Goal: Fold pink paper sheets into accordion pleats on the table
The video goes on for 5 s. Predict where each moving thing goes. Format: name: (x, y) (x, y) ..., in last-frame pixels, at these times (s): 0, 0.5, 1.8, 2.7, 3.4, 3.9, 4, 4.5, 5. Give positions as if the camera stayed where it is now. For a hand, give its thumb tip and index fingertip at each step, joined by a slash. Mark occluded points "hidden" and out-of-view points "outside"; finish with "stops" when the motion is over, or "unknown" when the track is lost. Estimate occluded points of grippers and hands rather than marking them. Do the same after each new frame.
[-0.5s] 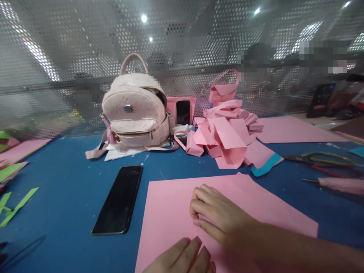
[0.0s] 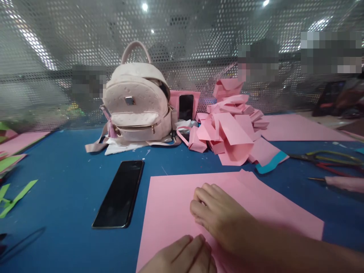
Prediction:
creased pink paper sheet: (255, 221) (256, 225) (287, 251) (277, 236) (271, 238) (280, 253) (279, 251) (274, 249) outside
right hand: (200, 211)/(199, 221) (201, 212)/(199, 219) (207, 225)/(210, 221) outside/(240, 257) (268, 226)/(249, 183) outside/(282, 249) outside outside outside

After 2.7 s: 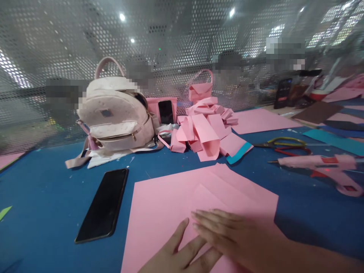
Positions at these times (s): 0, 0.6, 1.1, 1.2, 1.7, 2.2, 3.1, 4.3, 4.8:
creased pink paper sheet: (227, 211) (227, 214) (230, 224) (230, 222) (231, 223) (253, 244) (274, 241) (224, 249) (255, 258)
left hand: (208, 265)/(219, 251) outside/(223, 251) outside/(222, 257) outside/(223, 257) outside/(226, 257) outside outside/(270, 263) unknown
right hand: outside/(195, 232) (228, 206)/(213, 173) (255, 257)/(225, 219) outside/(230, 263) (312, 245)/(288, 206) (332, 259)/(282, 235) outside outside (297, 233)/(252, 195)

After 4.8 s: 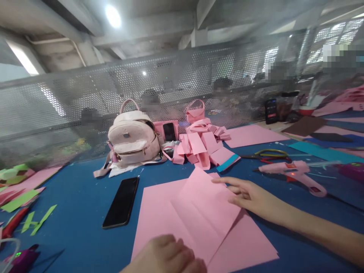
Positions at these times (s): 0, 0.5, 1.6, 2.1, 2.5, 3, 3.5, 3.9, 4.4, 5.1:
creased pink paper sheet: (205, 209) (197, 201) (201, 202) (203, 215) (202, 218) (197, 207) (200, 210) (211, 207) (220, 220) (220, 222)
left hand: (194, 262)/(201, 246) (178, 203)/(174, 214) (168, 185)/(156, 199) (173, 189)/(164, 203) (181, 186)/(175, 195) (178, 190)/(165, 203) (179, 193)/(166, 205) (183, 213)/(175, 229) (188, 255)/(194, 223) (179, 234)/(194, 220)
right hand: (225, 195)/(212, 182) (224, 179)/(212, 166) (225, 194)/(223, 192) (219, 180)/(210, 158) (187, 185)/(190, 187) (180, 186)/(181, 181) (179, 184)/(183, 187) (185, 175)/(189, 179) (182, 195)/(181, 194) (187, 190)/(185, 191)

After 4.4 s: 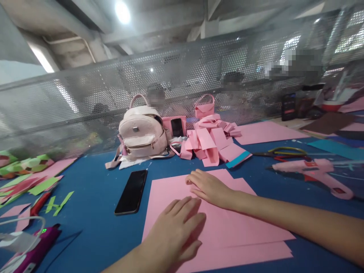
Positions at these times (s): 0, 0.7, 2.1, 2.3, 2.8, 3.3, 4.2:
left hand: (197, 244)/(204, 215) (188, 224)/(203, 212) outside/(209, 245) outside/(203, 247) outside/(205, 251) (193, 210)/(197, 196) (245, 249)/(268, 237)
right hand: (191, 188)/(190, 187) (196, 184)/(194, 185) (194, 183)/(192, 186) (194, 183)/(192, 186) (195, 183)/(194, 186) (196, 183)/(194, 185) (200, 184)/(196, 186)

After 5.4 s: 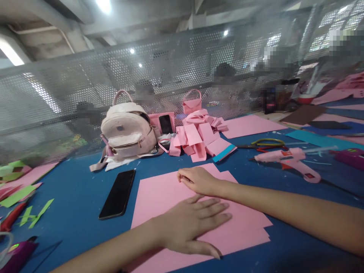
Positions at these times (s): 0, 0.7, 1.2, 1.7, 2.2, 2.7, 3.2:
creased pink paper sheet: (219, 206) (213, 209) (189, 214) (174, 191) (178, 197) (179, 190) (177, 184)
left hand: (224, 260)/(233, 213) (182, 199)/(178, 184) (176, 193)/(175, 190) (160, 174)/(154, 182) (176, 196)/(177, 189) (173, 207)/(175, 212) (170, 193)/(162, 199)
right hand: (184, 178)/(180, 182) (210, 189)/(207, 177) (194, 183)/(195, 184) (193, 208)/(178, 188) (201, 205)/(199, 211) (204, 200)/(209, 206) (199, 185)/(211, 188)

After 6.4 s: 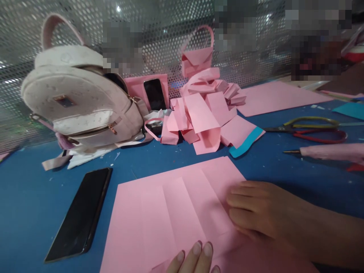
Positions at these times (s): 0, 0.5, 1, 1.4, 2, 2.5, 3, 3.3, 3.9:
creased pink paper sheet: (185, 218) (186, 222) (183, 225) (184, 234) (178, 231) (180, 232) (195, 242) outside outside
right hand: (237, 220)/(247, 232) (236, 222)/(245, 234) (236, 216)/(250, 230) (221, 236)/(234, 253) (224, 231)/(226, 250) outside outside/(262, 237) outside outside

